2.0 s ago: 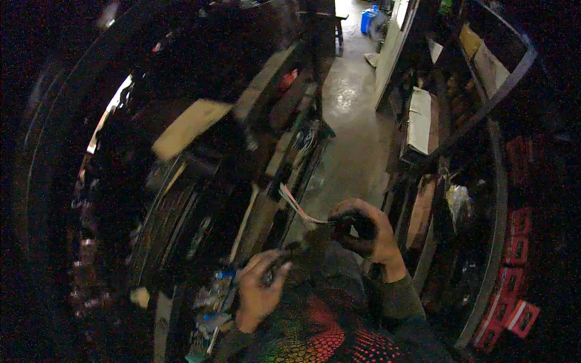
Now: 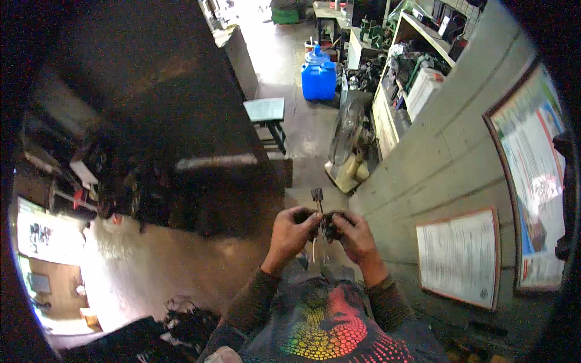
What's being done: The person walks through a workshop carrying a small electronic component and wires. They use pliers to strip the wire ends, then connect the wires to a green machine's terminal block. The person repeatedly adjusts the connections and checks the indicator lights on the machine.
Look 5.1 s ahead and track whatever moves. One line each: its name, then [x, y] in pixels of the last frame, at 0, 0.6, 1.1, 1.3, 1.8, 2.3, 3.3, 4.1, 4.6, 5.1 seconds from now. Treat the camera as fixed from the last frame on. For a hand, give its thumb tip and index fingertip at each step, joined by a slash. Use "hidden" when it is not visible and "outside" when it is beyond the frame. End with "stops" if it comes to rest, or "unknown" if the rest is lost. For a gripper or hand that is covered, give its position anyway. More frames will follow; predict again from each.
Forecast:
small plug connector with red, white and black wires: [320, 218] [301, 113] [275, 101] [263, 100] [285, 53] [259, 44] [159, 77] [105, 100] [97, 102] [97, 103]
left hand: [321, 215]/[321, 220] [300, 107]/[300, 112] [274, 94]/[273, 98] [264, 92]/[263, 96] [281, 47]/[280, 51] [257, 41]/[254, 43] [160, 77]/[157, 79] [102, 100]/[104, 101] [95, 101]/[96, 102] [97, 103]/[97, 103]
right hand: [331, 217]/[327, 212] [305, 116]/[306, 118] [281, 100]/[280, 101] [270, 102]/[270, 103] [288, 56]/[288, 59] [263, 45]/[263, 48] [163, 72]/[163, 73] [113, 96]/[114, 97] [102, 98]/[103, 99] [97, 101]/[98, 102]

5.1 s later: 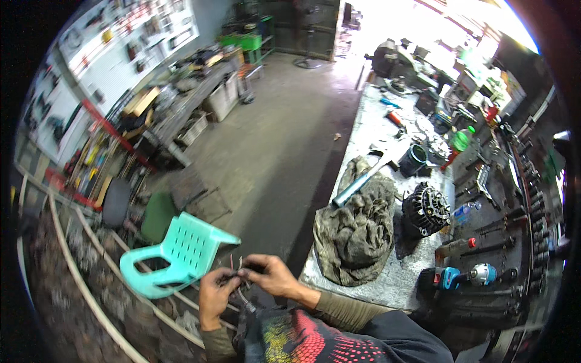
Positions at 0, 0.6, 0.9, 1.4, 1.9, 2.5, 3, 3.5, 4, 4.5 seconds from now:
small plug connector with red, white and black wires: [241, 283] [221, 194] [252, 134] [251, 84] [279, 53] [293, 38] [305, 34] [322, 37] [310, 33] [277, 23]
yellow and black handled cutting pliers: hidden hidden hidden hidden [388, 57] [388, 57] [388, 57] [396, 69] [394, 40] [309, 10]
left hand: [238, 279]/[237, 276] [219, 194]/[221, 193] [253, 136]/[256, 140] [247, 76]/[250, 78] [274, 51]/[274, 45] [298, 36]/[300, 39] [311, 33]/[312, 35] [326, 35]/[326, 38] [313, 31]/[313, 34] [279, 21]/[279, 23]
right hand: [241, 273]/[242, 266] [225, 191]/[228, 188] [259, 129]/[258, 131] [260, 85]/[263, 87] [284, 53]/[285, 53] [311, 43]/[314, 44] [373, 57]/[374, 60] [396, 73]/[399, 75] [390, 43]/[397, 45] [310, 13]/[308, 14]

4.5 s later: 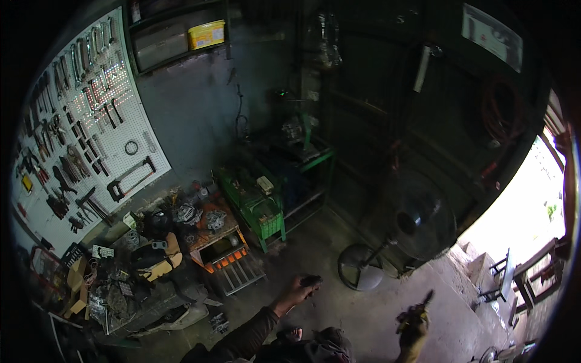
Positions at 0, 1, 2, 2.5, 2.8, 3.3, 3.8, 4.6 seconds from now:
small plug connector with red, white and black wires: [311, 284] [281, 141] [287, 132] [291, 128] [288, 121] [279, 117] [282, 122] [283, 116]
yellow and black handled cutting pliers: [422, 309] [323, 171] [291, 131] [302, 115] [305, 109] [299, 113] [302, 112] [301, 120]
left hand: [317, 283]/[318, 279] [284, 139]/[283, 141] [289, 128]/[290, 132] [291, 129]/[291, 129] [289, 125]/[288, 124] [277, 116]/[278, 117] [280, 117]/[277, 115] [285, 115]/[287, 115]
right hand: [416, 317]/[414, 309] [323, 183]/[323, 183] [289, 142]/[293, 134] [295, 126]/[301, 120] [297, 119]/[302, 113] [291, 124]/[298, 117] [293, 122]/[298, 119] [300, 130]/[302, 126]

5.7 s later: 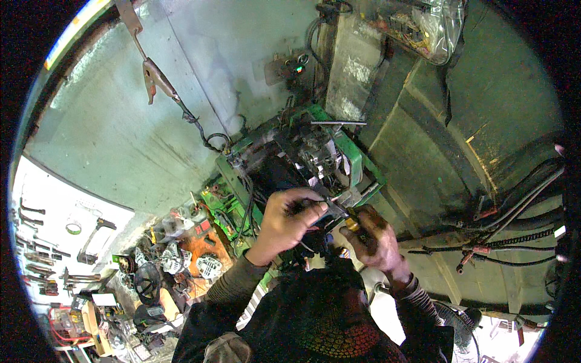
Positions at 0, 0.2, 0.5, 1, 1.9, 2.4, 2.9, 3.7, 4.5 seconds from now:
small plug connector with red, white and black wires: [313, 216] [318, 223] [318, 225] [307, 216] [294, 215] [309, 210] [313, 211] [313, 212] [315, 218]
yellow and black handled cutting pliers: [350, 221] [348, 222] [346, 223] [352, 203] [347, 192] [351, 220] [349, 224] [345, 226] [343, 218]
left hand: [323, 209]/[321, 203] [328, 209]/[322, 202] [329, 210]/[314, 212] [314, 192]/[302, 201] [314, 209]/[306, 200] [319, 205]/[319, 199] [322, 203]/[321, 197] [326, 206]/[320, 200] [327, 203]/[309, 204]
right hand: [346, 236]/[353, 215] [341, 237]/[349, 218] [343, 237]/[344, 222] [340, 221]/[350, 210] [328, 209]/[330, 199] [347, 233]/[353, 216] [344, 237]/[351, 225] [338, 239]/[347, 226] [341, 233]/[349, 221]

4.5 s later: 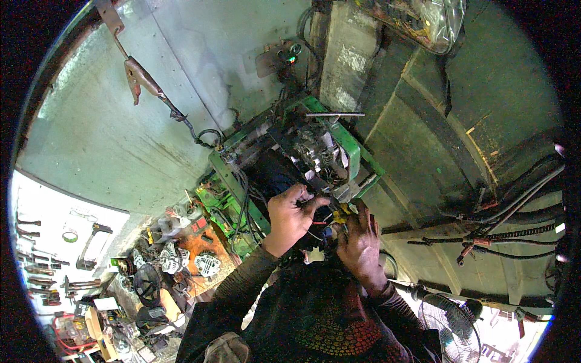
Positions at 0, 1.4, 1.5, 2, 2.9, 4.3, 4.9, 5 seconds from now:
small plug connector with red, white and black wires: [313, 214] [305, 204] [305, 204] [317, 208] [306, 204] [297, 202] [305, 232] [309, 224]
yellow and black handled cutting pliers: [342, 213] [325, 230] [326, 229] [353, 201] [349, 219] [350, 205] [331, 202] [327, 204]
left hand: [325, 199]/[306, 200] [302, 190]/[302, 192] [305, 193]/[305, 192] [334, 215]/[328, 208] [323, 206]/[317, 198] [294, 198]/[294, 192] [286, 220]/[298, 207] [308, 221]/[309, 214]
right hand: [341, 229]/[348, 216] [311, 247]/[315, 221] [312, 246]/[316, 224] [332, 219]/[338, 204] [347, 229]/[355, 213] [342, 218]/[339, 213] [335, 211]/[330, 205] [328, 216]/[328, 207]

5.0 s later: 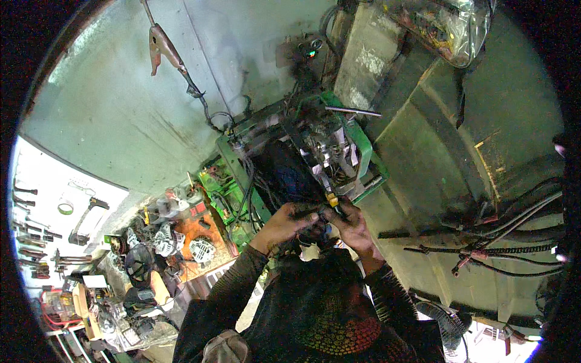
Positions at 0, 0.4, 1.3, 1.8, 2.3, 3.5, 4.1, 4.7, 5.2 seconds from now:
small plug connector with red, white and black wires: [313, 218] [308, 177] [311, 168] [311, 162] stops
yellow and black handled cutting pliers: [332, 200] [406, 151] [371, 117] [392, 128] [311, 229] [308, 255] [280, 233] [266, 234] [197, 243]
thick black test cable: hidden hidden hidden hidden [235, 233] [259, 280] [235, 256] [238, 226] [193, 269]
left hand: [313, 214]/[314, 208] [310, 167]/[308, 170] [318, 161]/[309, 161] [307, 156]/[307, 165] [237, 236]/[241, 235] [259, 276]/[260, 275] [238, 257]/[234, 248] [239, 236]/[236, 229] [242, 260]/[245, 251]
right hand: [332, 212]/[333, 203] [390, 159]/[394, 156] [359, 129]/[362, 122] [381, 139]/[386, 130] [314, 237]/[314, 228] [311, 261]/[312, 252] [282, 248]/[281, 230] [261, 252]/[263, 234] [195, 261]/[195, 249]

